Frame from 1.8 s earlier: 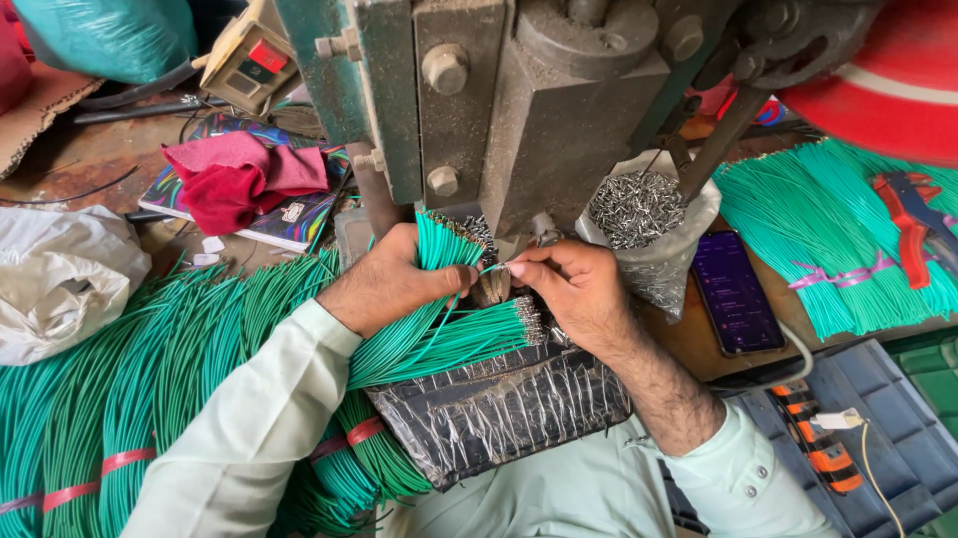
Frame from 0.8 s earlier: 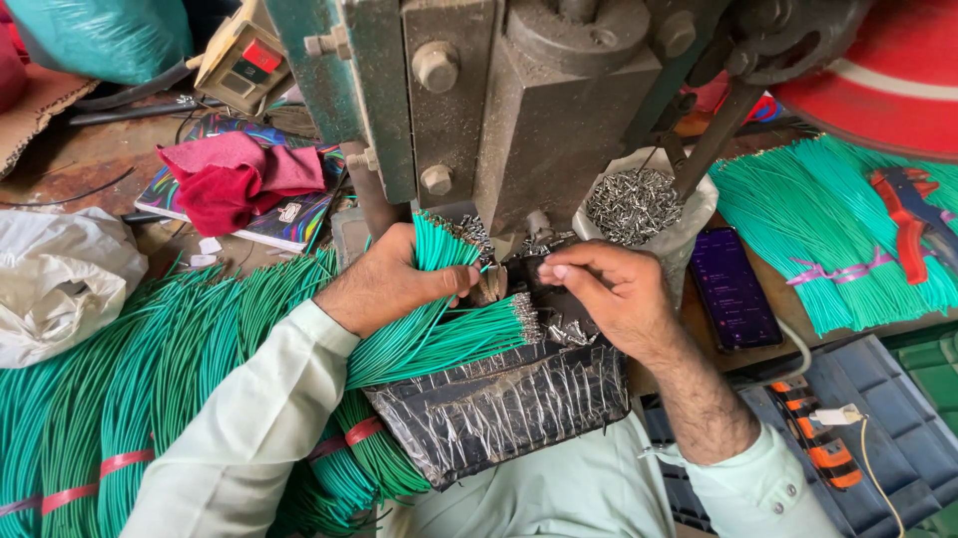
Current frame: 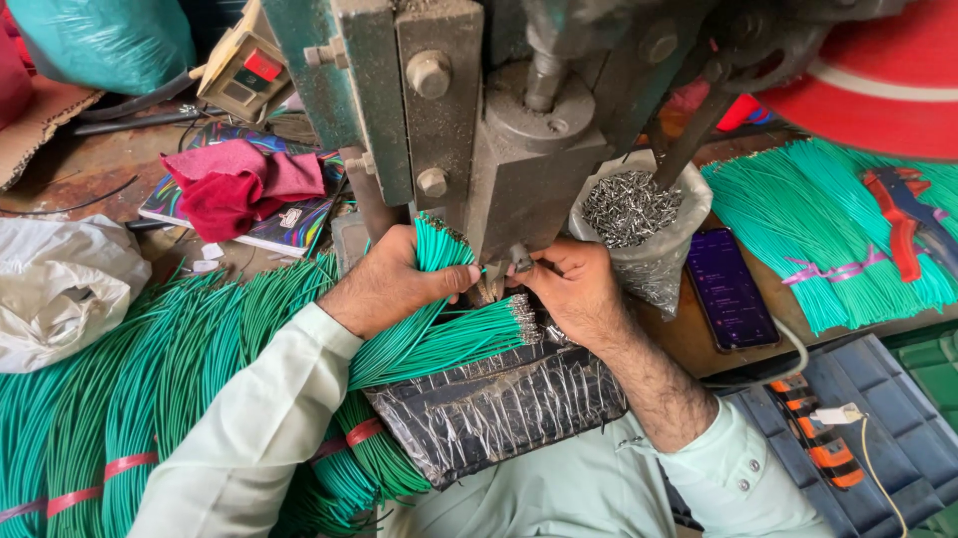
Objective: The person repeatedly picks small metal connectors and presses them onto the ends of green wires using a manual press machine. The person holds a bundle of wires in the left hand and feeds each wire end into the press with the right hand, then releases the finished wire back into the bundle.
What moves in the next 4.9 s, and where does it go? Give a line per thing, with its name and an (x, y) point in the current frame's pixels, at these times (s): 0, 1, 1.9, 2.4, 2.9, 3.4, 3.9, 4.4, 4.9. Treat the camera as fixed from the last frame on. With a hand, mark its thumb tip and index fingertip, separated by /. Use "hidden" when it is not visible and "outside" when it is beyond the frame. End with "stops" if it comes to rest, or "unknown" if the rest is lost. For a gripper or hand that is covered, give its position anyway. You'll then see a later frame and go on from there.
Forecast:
right hand: (514, 267)/(507, 261) (557, 265)/(548, 257) (538, 290)/(527, 281) (553, 279)/(544, 266) (512, 267)/(504, 260) (556, 332)/(549, 316) (553, 269)/(542, 260) (510, 266)/(507, 261) (554, 294)/(543, 284)

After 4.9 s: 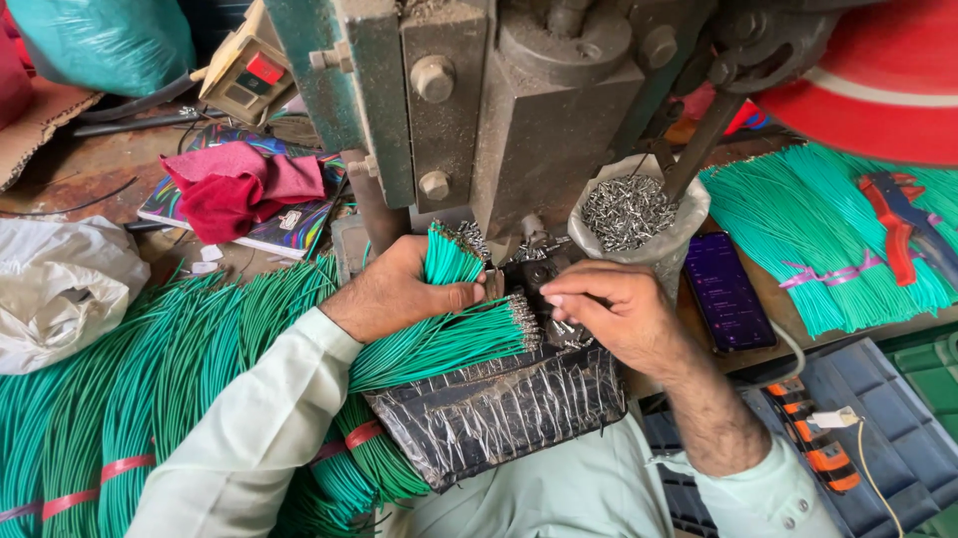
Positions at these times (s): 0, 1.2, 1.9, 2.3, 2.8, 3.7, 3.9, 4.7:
left hand: (477, 297)/(477, 286) (473, 282)/(468, 291) stops
right hand: (557, 300)/(547, 290) (516, 278)/(509, 269) (547, 276)/(532, 270) (517, 275)/(511, 268) (573, 330)/(561, 321) (521, 272)/(515, 268) (513, 271)/(511, 269) (555, 276)/(543, 270)

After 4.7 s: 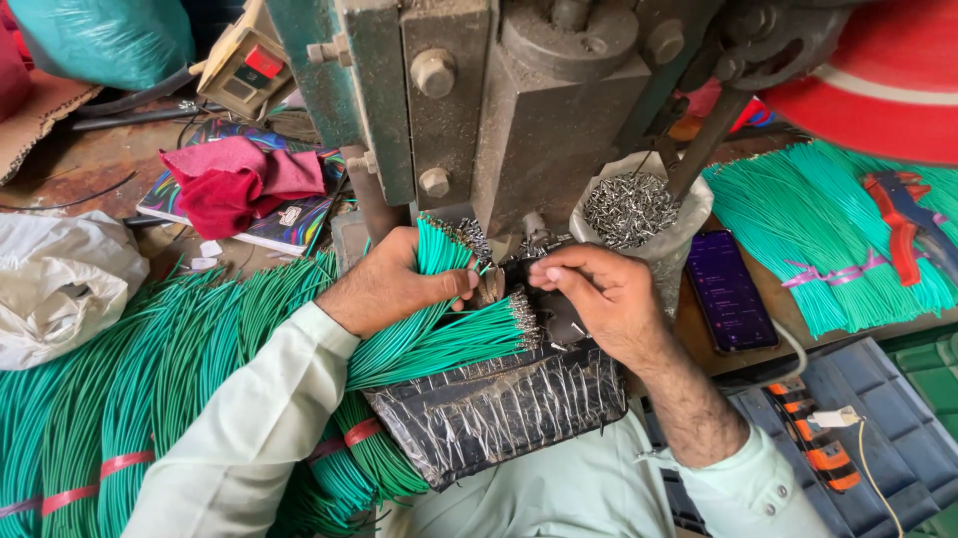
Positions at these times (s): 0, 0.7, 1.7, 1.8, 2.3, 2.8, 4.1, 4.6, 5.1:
right hand: (553, 273)/(541, 267) (516, 276)/(510, 265) (515, 272)/(513, 264) (515, 271)/(510, 264) (580, 321)/(571, 306) (526, 272)/(516, 261) (535, 267)/(523, 260) (511, 269)/(509, 265) (616, 230)/(618, 212)

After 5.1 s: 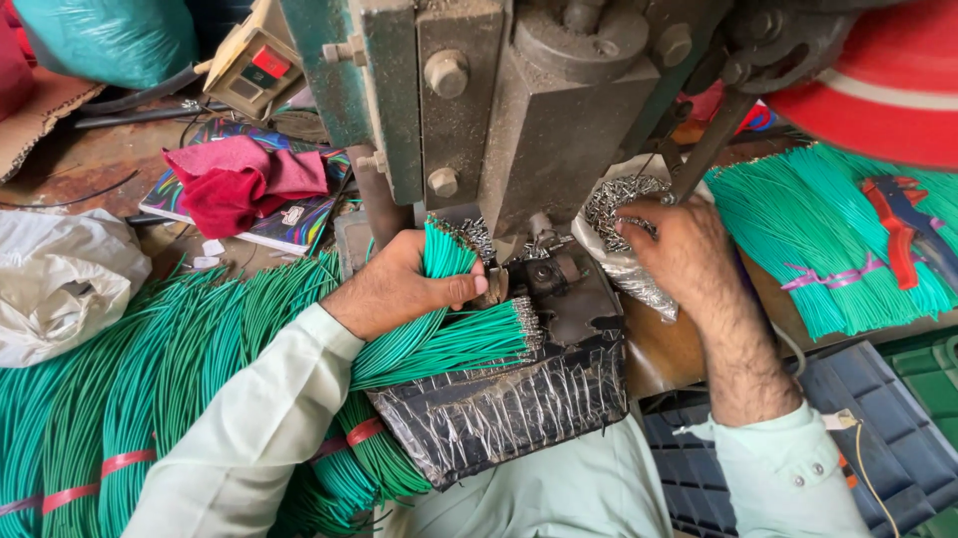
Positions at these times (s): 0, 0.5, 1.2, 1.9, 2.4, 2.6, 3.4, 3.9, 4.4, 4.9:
right hand: (620, 233)/(622, 215) (634, 227)/(628, 220) (605, 315)/(600, 297) (520, 271)/(514, 267) (536, 296)/(530, 282) (572, 312)/(570, 302) (518, 272)/(513, 265) (572, 311)/(566, 299) (543, 277)/(532, 266) (517, 274)/(512, 266)

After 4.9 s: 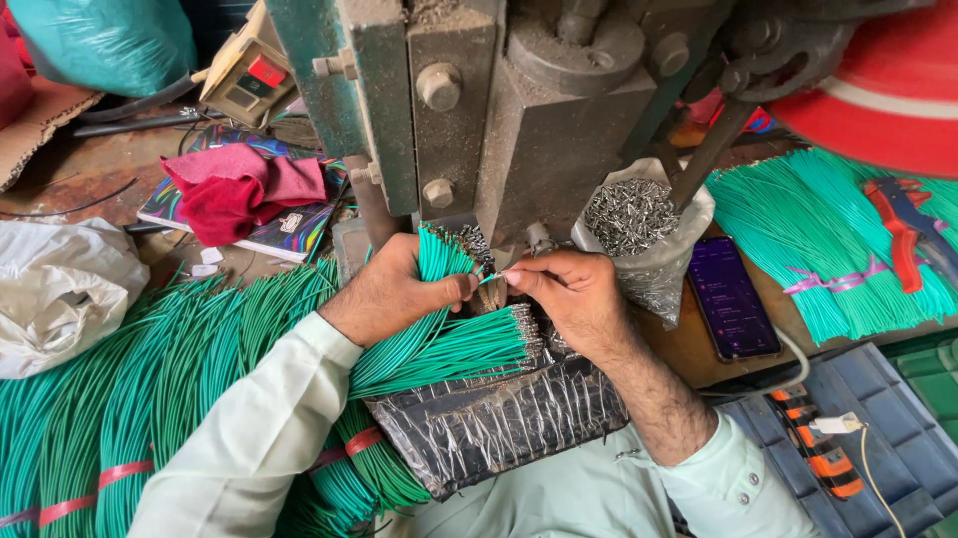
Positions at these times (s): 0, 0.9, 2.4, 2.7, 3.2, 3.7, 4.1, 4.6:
right hand: (515, 279)/(510, 271) (569, 289)/(562, 280) (553, 281)/(545, 273) (517, 276)/(513, 270) (539, 304)/(529, 295) (568, 304)/(556, 283) (560, 317)/(554, 305) (553, 272)/(545, 264)

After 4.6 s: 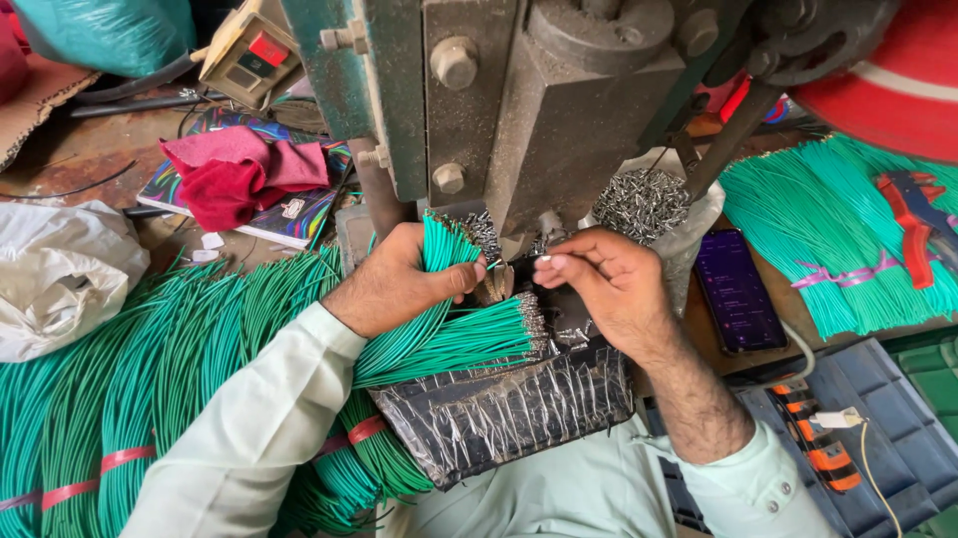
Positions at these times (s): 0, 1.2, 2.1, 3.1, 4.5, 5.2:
right hand: (558, 262)/(550, 254) (572, 335)/(571, 323) (519, 269)/(515, 263) (574, 279)/(568, 270) (574, 282)/(568, 272) (535, 270)/(532, 265)

